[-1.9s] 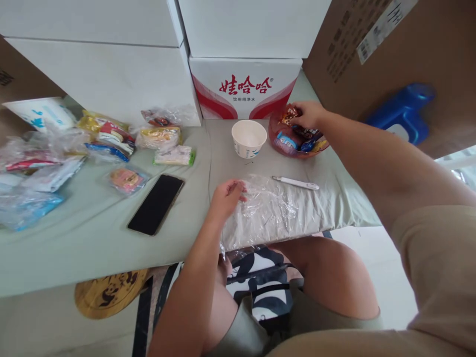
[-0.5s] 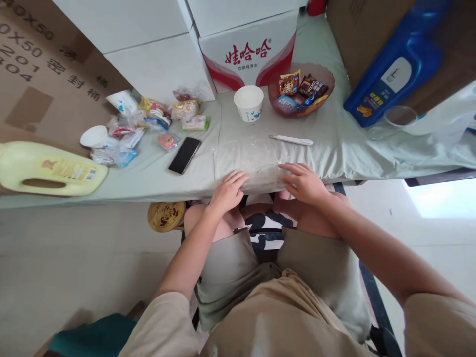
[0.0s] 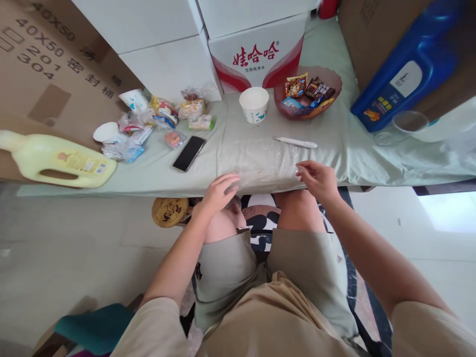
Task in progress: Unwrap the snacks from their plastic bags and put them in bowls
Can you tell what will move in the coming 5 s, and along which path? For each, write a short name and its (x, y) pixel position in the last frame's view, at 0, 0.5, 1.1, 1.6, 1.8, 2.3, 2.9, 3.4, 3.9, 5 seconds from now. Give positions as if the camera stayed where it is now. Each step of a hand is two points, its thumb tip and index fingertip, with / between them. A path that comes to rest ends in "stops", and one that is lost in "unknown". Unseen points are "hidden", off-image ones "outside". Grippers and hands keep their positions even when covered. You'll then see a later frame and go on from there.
clear plastic bag: (264, 167) (264, 162) (253, 167) (255, 172) (260, 181) (259, 174) (258, 163) (256, 160) (260, 170) (258, 161)
left hand: (235, 187)/(240, 181) (222, 160)/(225, 166) (222, 162)/(224, 167) (226, 166)/(223, 157) (228, 167)/(231, 156) (241, 138)/(239, 125) (249, 150)/(250, 147) (240, 142)/(240, 152) (245, 142)/(246, 156) (251, 165)/(247, 154)
right hand: (298, 169)/(294, 167) (298, 166)/(298, 171) (290, 160)/(286, 158) (289, 176)/(283, 153) (288, 191)/(278, 172) (254, 170)/(254, 168) (267, 157)/(264, 144) (280, 146)/(271, 162) (274, 160)/(273, 164) (265, 161)/(270, 161)

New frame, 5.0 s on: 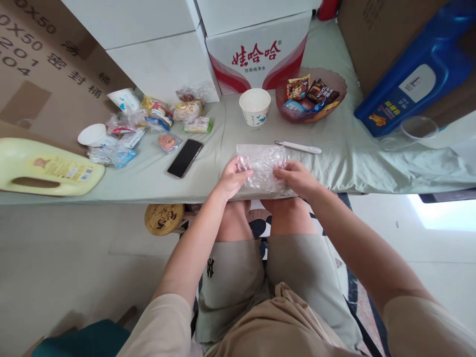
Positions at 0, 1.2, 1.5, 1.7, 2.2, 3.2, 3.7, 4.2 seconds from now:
clear plastic bag: (262, 169) (265, 162) (275, 158) (273, 167) (243, 103) hidden hidden hidden
green-ended snack bar packet: (198, 125) (198, 125) (198, 125) (198, 125) (198, 125) (198, 125) (201, 126) (213, 129)
clear plastic bag: (198, 125) (198, 125) (198, 125) (198, 125) (198, 125) (198, 125) (201, 126) (213, 129)
left hand: (254, 172)/(250, 160) (245, 164)/(239, 155) (277, 169)/(272, 160) (273, 160)/(269, 160) (252, 107)/(245, 105) unknown
right hand: (270, 169)/(275, 168) (280, 167)/(285, 163) (274, 170)/(277, 172) (279, 166)/(285, 163) (297, 160)/(295, 159) (293, 166)/(290, 167) (289, 168)/(289, 170) (288, 167)/(288, 170)

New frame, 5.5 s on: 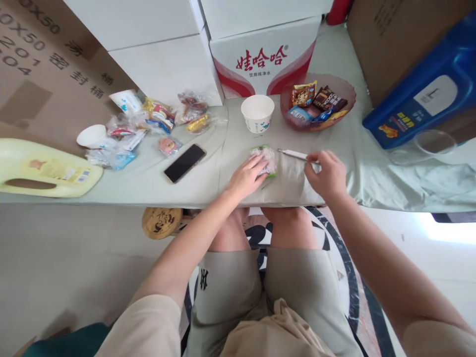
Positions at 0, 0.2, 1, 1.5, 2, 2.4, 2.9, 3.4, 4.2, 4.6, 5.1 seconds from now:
white utility knife: (299, 156) (299, 155) (299, 153) (297, 153) (276, 167) (315, 160) (317, 165) stops
green-ended snack bar packet: (264, 161) (264, 163) (279, 166) (266, 150) (256, 151) (265, 150) (259, 164) (259, 166) (260, 166) (260, 165) (278, 142)
clear plastic bag: (266, 161) (266, 163) (279, 169) (267, 153) (258, 152) (267, 152) (256, 161) (259, 165) (252, 183) (252, 180) (263, 173)
left hand: (265, 174)/(269, 162) (265, 174)/(271, 167) (267, 174)/(265, 166) (272, 162)/(263, 155) (264, 161)/(258, 155) (266, 159)/(248, 141) (245, 155)/(242, 142) (227, 161)/(230, 155) (240, 172)/(241, 160) (245, 164)/(241, 164) (240, 154)/(239, 156)
right hand: (304, 166)/(301, 160) (303, 160)/(301, 154) (277, 166)/(285, 164) (293, 157)/(289, 164) (278, 175)/(276, 167) (314, 165)/(309, 156) (274, 173)/(267, 155) (303, 161)/(295, 163) (276, 177)/(273, 169) (267, 175)/(254, 162) (281, 153)/(283, 149)

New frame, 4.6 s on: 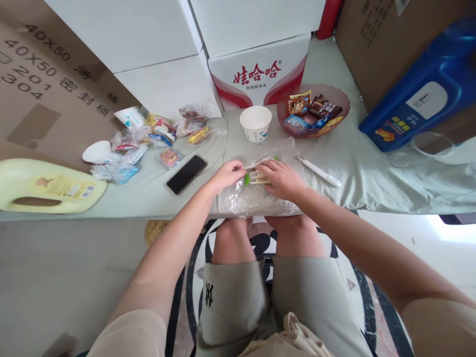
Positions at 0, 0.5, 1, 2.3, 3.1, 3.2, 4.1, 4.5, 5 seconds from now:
green-ended snack bar packet: (261, 174) (278, 151) hidden (310, 112) stops
clear plastic bag: (254, 188) (265, 182) (268, 177) (268, 184) (273, 178) (274, 181) (271, 178) (271, 188) (268, 185)
left hand: (247, 173)/(243, 173) (241, 163)/(240, 165) (242, 168)/(241, 172) (251, 210)/(256, 193) (239, 204)/(245, 202) (241, 203)/(243, 202) (235, 178)/(237, 184) (234, 186)/(231, 177) (292, 227)/(298, 206)
right hand: (269, 183)/(255, 171) (281, 161)/(284, 156) unknown

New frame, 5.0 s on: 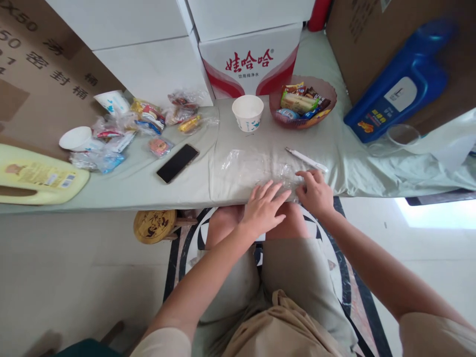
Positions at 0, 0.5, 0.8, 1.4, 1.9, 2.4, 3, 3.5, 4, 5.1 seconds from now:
clear plastic bag: (259, 174) (263, 185) (254, 185) (258, 184) (262, 189) (267, 184) (269, 186) (267, 185) (267, 187) (231, 65)
left hand: (280, 212)/(287, 193) (256, 202)/(255, 205) (242, 188)/(242, 190) (246, 190)/(240, 179) (253, 200)/(256, 192) (250, 189)/(250, 176) (251, 182)/(255, 168) (265, 183)/(265, 184) (261, 168)/(261, 177) (231, 77)/(234, 77)
right hand: (301, 187)/(295, 176) (289, 205)/(284, 186) (271, 195)/(269, 196) (277, 184)/(275, 168) (275, 201)/(271, 196) (283, 190)/(283, 175) (274, 190)/(273, 171) (267, 184)/(267, 182) (281, 176)/(275, 177) (282, 175)/(276, 177)

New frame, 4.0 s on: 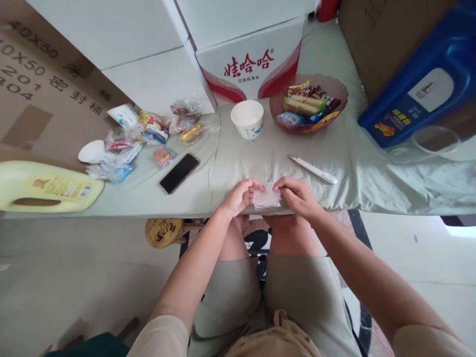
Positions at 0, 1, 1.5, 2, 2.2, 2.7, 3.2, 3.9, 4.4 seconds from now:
white utility knife: (314, 170) (314, 170) (314, 170) (314, 170) (314, 170) (314, 170) (314, 170) (314, 170) (296, 170)
clear plastic bag: (266, 198) (227, 65) hidden hidden hidden hidden hidden hidden hidden
blue and pink snack packet: (164, 157) hidden hidden (140, 154) (161, 163) (256, 168) (272, 174) (259, 168) (259, 176)
clear plastic bag: (164, 157) hidden hidden (145, 155) (168, 161) (256, 168) (272, 174) (259, 168) (261, 176)
left hand: (259, 178)/(260, 187) (227, 78)/(231, 77) unknown
right hand: (282, 187)/(275, 188) (283, 185)/(277, 186) (279, 189)/(276, 189) (277, 189)/(275, 189) (276, 189)/(274, 189) (272, 188)/(269, 187) (267, 174)/(270, 167) (274, 175)/(279, 169) (303, 178)/(298, 180)

